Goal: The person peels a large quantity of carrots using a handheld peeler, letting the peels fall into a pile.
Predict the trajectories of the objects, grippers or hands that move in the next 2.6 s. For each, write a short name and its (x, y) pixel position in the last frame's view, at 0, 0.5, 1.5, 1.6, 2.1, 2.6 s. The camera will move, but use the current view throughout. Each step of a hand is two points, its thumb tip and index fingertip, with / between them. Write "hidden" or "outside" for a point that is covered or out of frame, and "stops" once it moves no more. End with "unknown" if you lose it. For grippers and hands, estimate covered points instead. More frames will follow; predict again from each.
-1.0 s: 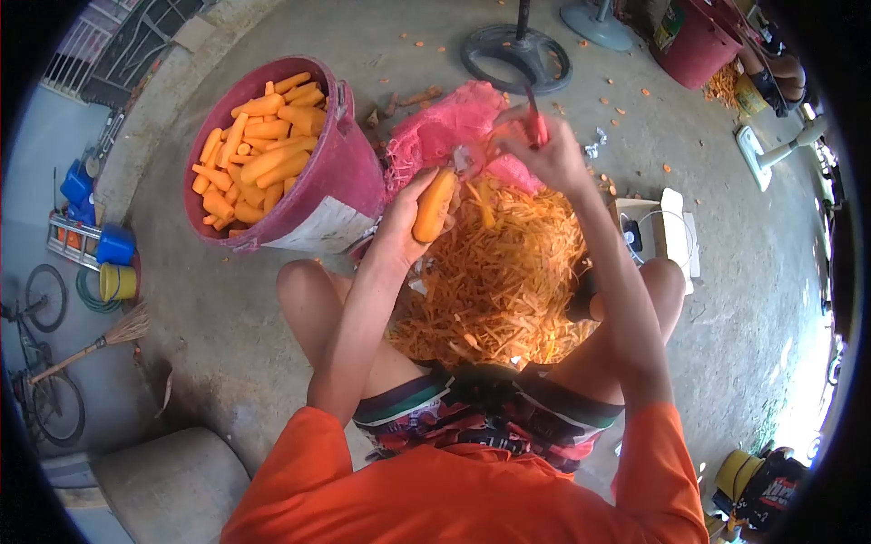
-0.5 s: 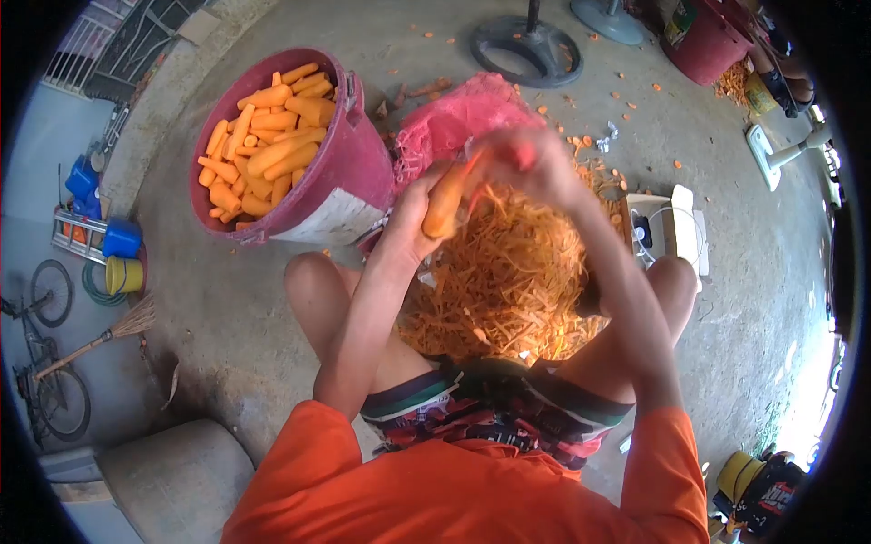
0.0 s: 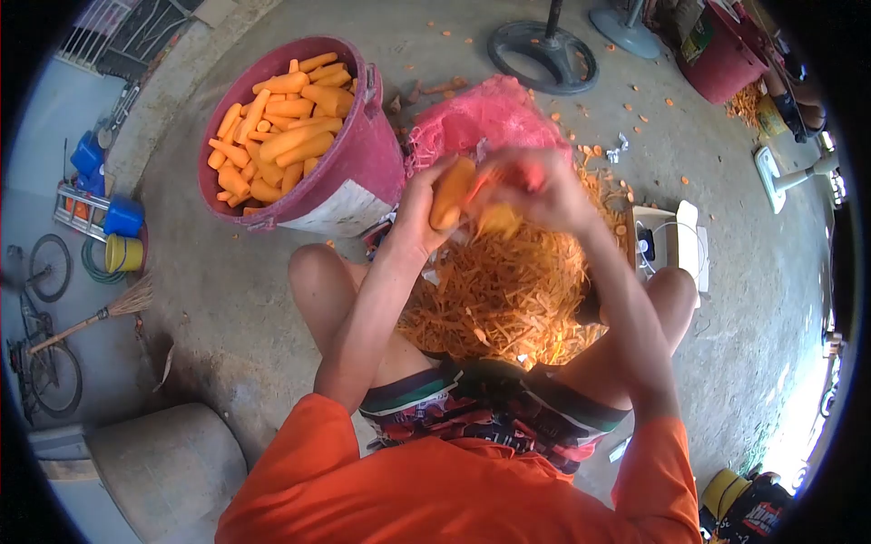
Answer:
orange carrot: (452, 193) (457, 194) (466, 202) (467, 206) (471, 197) (481, 183)
red handheld peeler: (509, 178) (573, 124) (527, 188) (545, 157) (560, 133) (513, 184)
left hand: (450, 152)/(472, 161) (453, 156)/(472, 163) (462, 157)/(482, 164) (463, 164)/(480, 172) (460, 164)/(483, 171) (500, 197)/(485, 183)
right hand: (493, 185)/(490, 164) (528, 136)/(530, 119) (503, 193)/(501, 182) (516, 169)/(516, 156) (545, 141)/(551, 130) (518, 196)/(516, 180)

